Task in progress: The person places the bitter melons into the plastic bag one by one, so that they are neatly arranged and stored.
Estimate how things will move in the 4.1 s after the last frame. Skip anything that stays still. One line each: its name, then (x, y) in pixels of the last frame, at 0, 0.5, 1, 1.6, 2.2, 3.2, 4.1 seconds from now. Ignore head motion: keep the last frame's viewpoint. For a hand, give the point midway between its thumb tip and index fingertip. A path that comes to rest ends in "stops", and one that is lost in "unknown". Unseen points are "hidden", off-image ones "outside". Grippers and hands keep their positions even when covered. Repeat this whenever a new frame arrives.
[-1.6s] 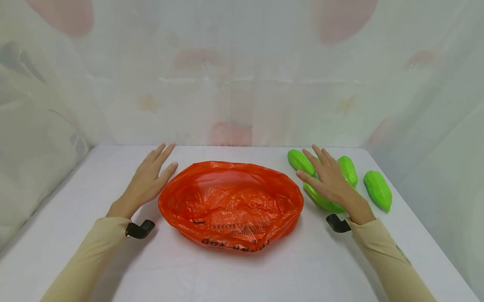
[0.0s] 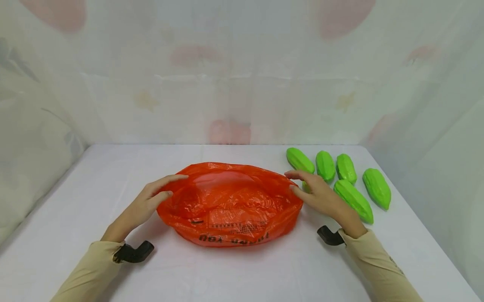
green bitter melon: (315, 198) (315, 198) (315, 198) (315, 198) (315, 198) (315, 198) (311, 207)
right hand: (283, 182) (283, 185) (277, 188) (277, 188) (292, 184) (303, 190) (304, 195)

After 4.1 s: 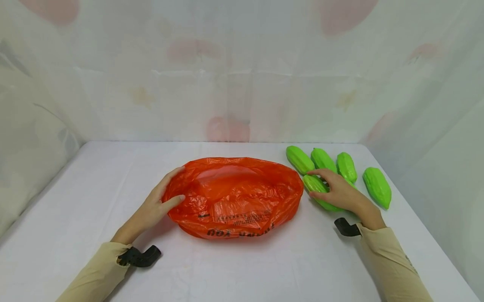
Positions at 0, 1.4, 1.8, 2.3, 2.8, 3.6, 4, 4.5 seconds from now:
green bitter melon: (321, 193) (320, 187) (320, 185) (319, 183) (318, 181) (295, 172) (284, 171) (266, 174)
right hand: (305, 184) (307, 179) (305, 177) (306, 172) (304, 170) (285, 161) (274, 160) (255, 164)

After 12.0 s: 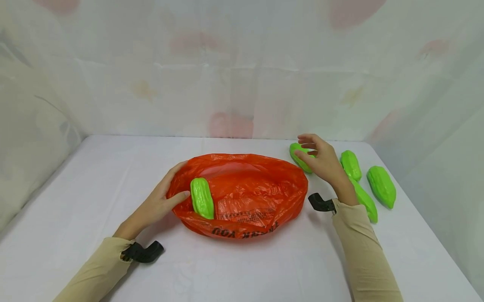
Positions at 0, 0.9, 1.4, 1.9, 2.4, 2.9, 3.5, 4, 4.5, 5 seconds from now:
right hand: (292, 145) (299, 152) (299, 156) (299, 157) (300, 159) (298, 158) (300, 158) (301, 155) (300, 151) (301, 149)

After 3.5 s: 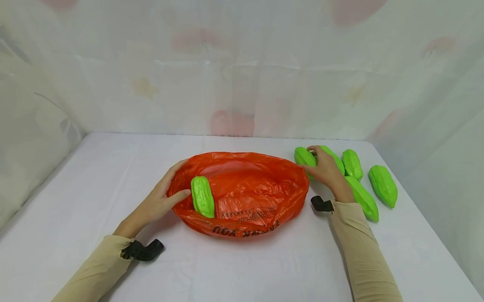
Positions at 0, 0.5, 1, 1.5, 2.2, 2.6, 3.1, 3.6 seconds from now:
green bitter melon: (306, 161) (308, 158) (308, 156) (308, 153) (308, 150) (304, 149) (293, 149) (280, 152)
right hand: (301, 157) (302, 154) (301, 150) (302, 147) (301, 144) (298, 143) (286, 144) (272, 149)

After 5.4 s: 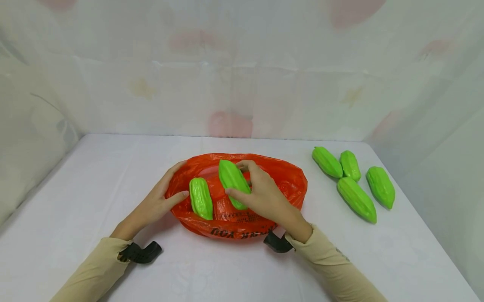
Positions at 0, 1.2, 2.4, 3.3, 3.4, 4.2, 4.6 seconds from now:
green bitter melon: (235, 185) (224, 197) stops
right hand: (225, 179) (215, 191) (214, 193) (216, 194) (215, 194) (217, 193) (222, 185)

